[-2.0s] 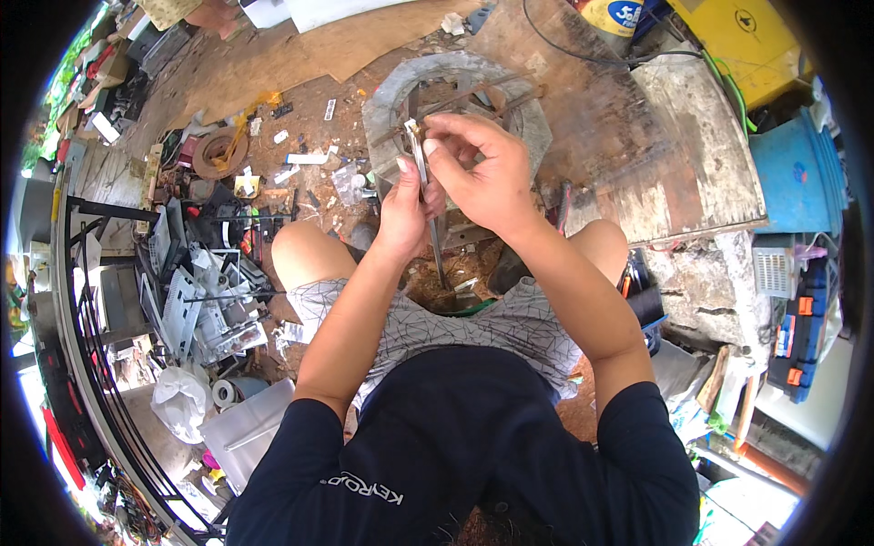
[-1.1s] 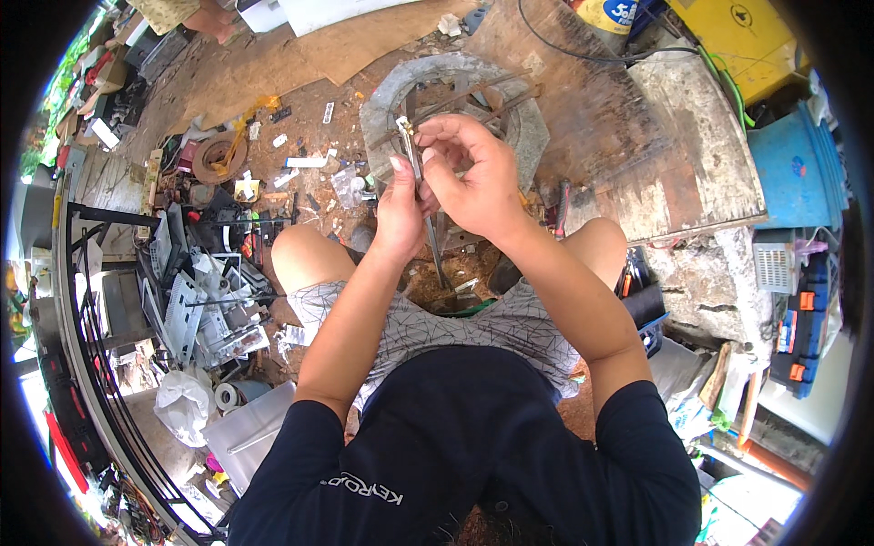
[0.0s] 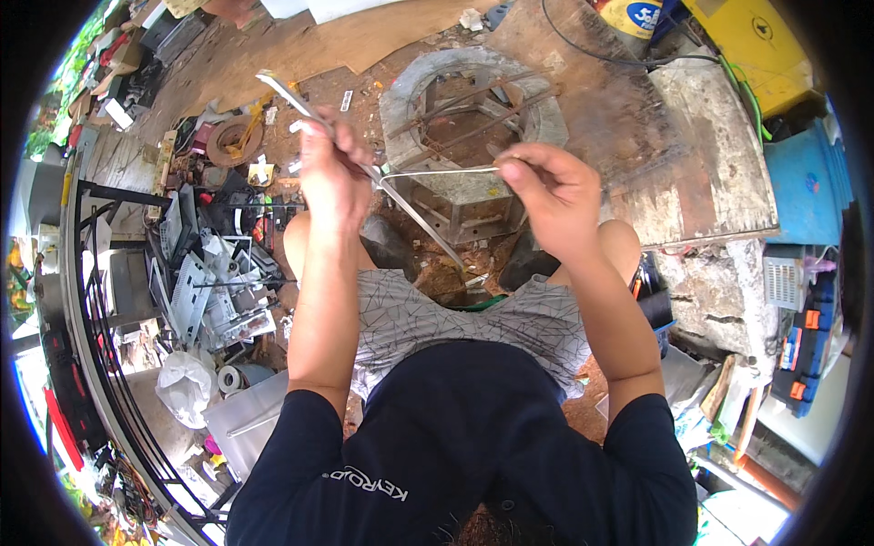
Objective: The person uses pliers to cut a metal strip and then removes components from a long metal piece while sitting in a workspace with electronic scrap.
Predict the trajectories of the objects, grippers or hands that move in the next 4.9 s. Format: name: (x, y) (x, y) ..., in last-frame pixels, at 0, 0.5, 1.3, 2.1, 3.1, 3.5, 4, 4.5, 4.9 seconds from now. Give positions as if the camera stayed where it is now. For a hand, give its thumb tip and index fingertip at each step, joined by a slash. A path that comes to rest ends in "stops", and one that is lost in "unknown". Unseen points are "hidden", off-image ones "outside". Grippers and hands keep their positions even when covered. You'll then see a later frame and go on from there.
long silver metal channel strip: (369, 169) (284, 147) (270, 141) (332, 96) (379, 81) (376, 76) (330, 74) (367, 64) (386, 21)
thin white wire: (444, 171) (524, 186) (512, 161) (461, 271) (443, 212) (434, 210) (440, 199) (485, 236) hidden
left hand: (303, 119)/(330, 110) (161, 125)/(182, 104) (133, 132)/(147, 124) (234, 77)/(284, 43) (369, 87)/(406, 95) (353, 67)/(398, 75) (327, 78)/(359, 71) (396, 86)/(411, 68) (444, 109)/(455, 87)
right hand: (503, 168)/(504, 159) (666, 214)/(659, 209) (678, 226)/(677, 210) (450, 181)/(451, 171) (448, 211)/(444, 200) (447, 219)/(442, 203) (449, 213)/(447, 192) (488, 158)/(479, 143) (471, 171)/(461, 142)

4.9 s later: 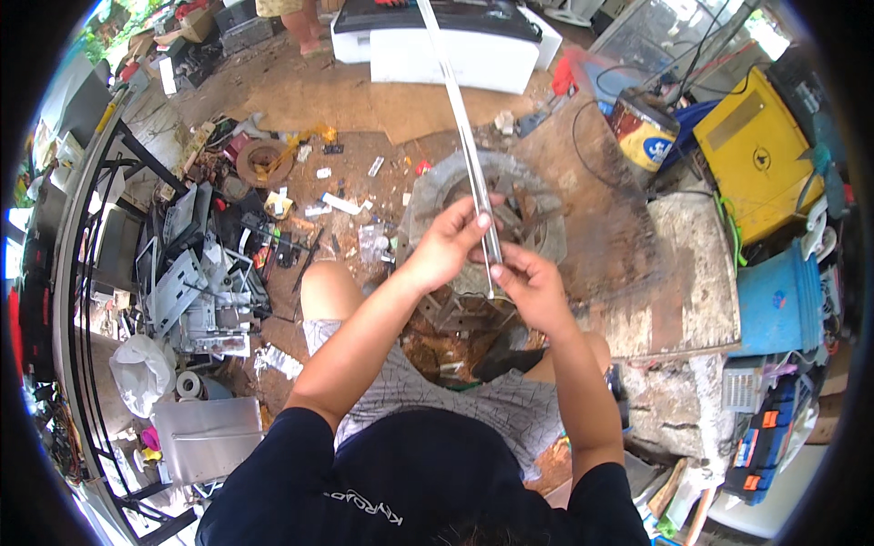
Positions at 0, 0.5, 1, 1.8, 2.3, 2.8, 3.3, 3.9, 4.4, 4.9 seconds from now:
long silver metal channel strip: (463, 126) (563, 109) (655, 175) (471, 92) (432, 124) (406, 134) (332, 229) (432, 269) (412, 285) (356, 208)
thin white lamp tube: (459, 126) (482, 82) (462, 38) (56, 406) hidden hidden hidden hidden hidden hidden
left hand: (488, 217)/(497, 200) (462, 187)/(470, 187) (382, 97)/(377, 99) unknown
right hand: (491, 271)/(488, 245) (586, 253)/(584, 243) (698, 290)/(703, 275) (561, 219)/(569, 199) (537, 229)/(544, 206) (514, 238)/(522, 209) (479, 319)/(476, 301) (556, 335)/(556, 318) (565, 330)/(563, 314) (464, 303)/(458, 273)

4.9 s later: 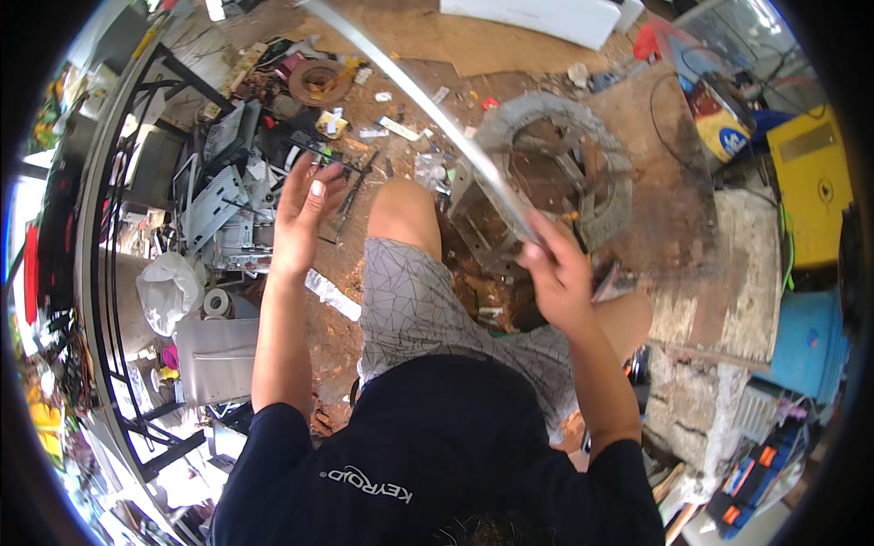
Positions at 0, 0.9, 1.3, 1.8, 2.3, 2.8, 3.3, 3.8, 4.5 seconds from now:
long silver metal channel strip: (440, 119) (146, 250) (255, 378) (266, 364) stops
left hand: (320, 180)/(304, 155) (162, 234)/(162, 229) (276, 368)/(272, 373) (285, 291)/(295, 284) (496, 301)/(511, 275) (500, 311)/(512, 293) (469, 314)/(478, 290) (505, 243)/(510, 213) (438, 156)/(440, 145)
right hand: (534, 248)/(533, 214) (546, 249)/(549, 213) (539, 295)/(539, 271) (466, 347)/(467, 338) (491, 335)/(488, 314) (487, 347)/(485, 326) (443, 371)/(448, 360) (510, 366)/(511, 362) (520, 412)/(518, 417)

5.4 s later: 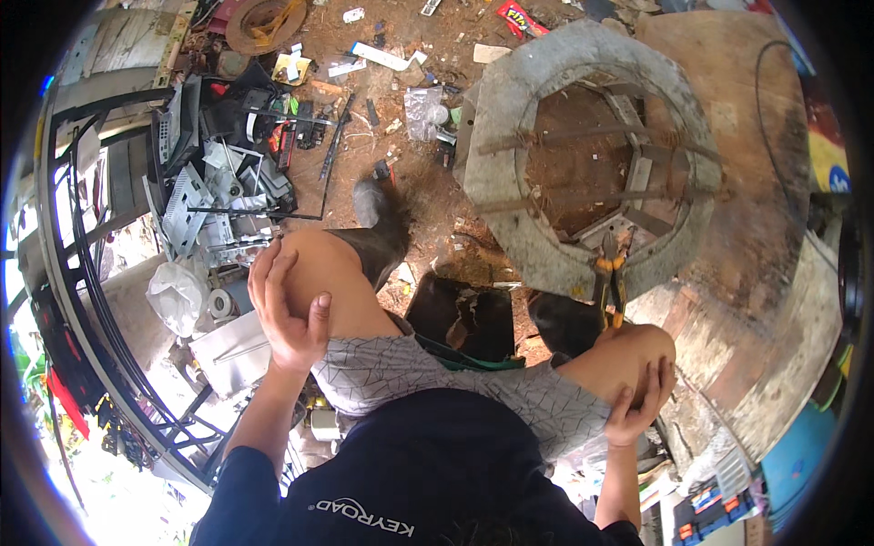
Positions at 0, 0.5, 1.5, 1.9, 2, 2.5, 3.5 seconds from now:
left hand: (327, 291)/(288, 251) (328, 315)/(300, 277) (218, 344)/(222, 331) (113, 121)/(130, 128) (117, 64)/(130, 77) (180, 41)/(188, 53) unknown
right hand: (631, 387)/(655, 361) (635, 396)/(645, 369) outside outside unknown

